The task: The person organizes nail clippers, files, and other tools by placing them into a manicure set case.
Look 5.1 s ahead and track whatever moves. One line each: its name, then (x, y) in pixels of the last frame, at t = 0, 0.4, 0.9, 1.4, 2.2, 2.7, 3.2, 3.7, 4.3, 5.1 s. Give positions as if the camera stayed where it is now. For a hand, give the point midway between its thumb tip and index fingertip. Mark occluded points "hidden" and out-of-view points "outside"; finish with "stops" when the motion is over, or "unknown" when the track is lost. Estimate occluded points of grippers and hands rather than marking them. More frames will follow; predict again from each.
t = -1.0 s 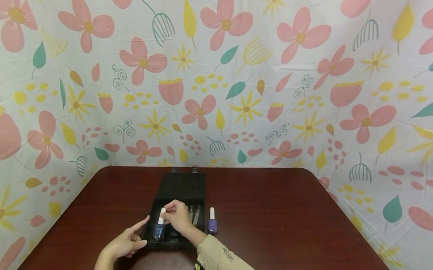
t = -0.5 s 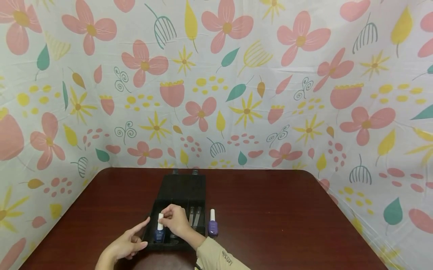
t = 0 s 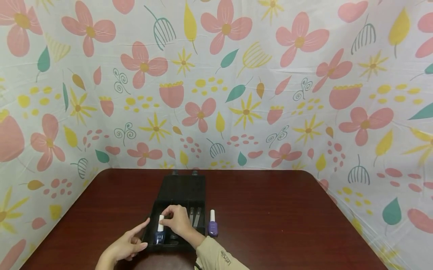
right hand: (167, 219) (170, 219) (170, 219) (174, 217) (193, 214) (207, 215) (217, 216) stops

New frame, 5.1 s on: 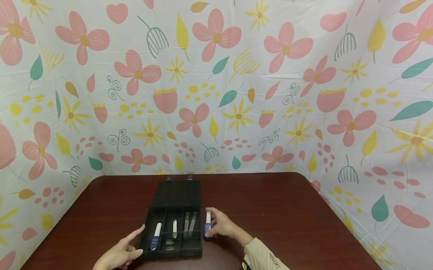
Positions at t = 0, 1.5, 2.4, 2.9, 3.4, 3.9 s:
purple nail polish bottle: (208, 227) (205, 210) (183, 211) (173, 213) (163, 216) (159, 217)
right hand: (213, 222) (212, 204) (189, 211) (180, 217) (171, 220) (167, 220)

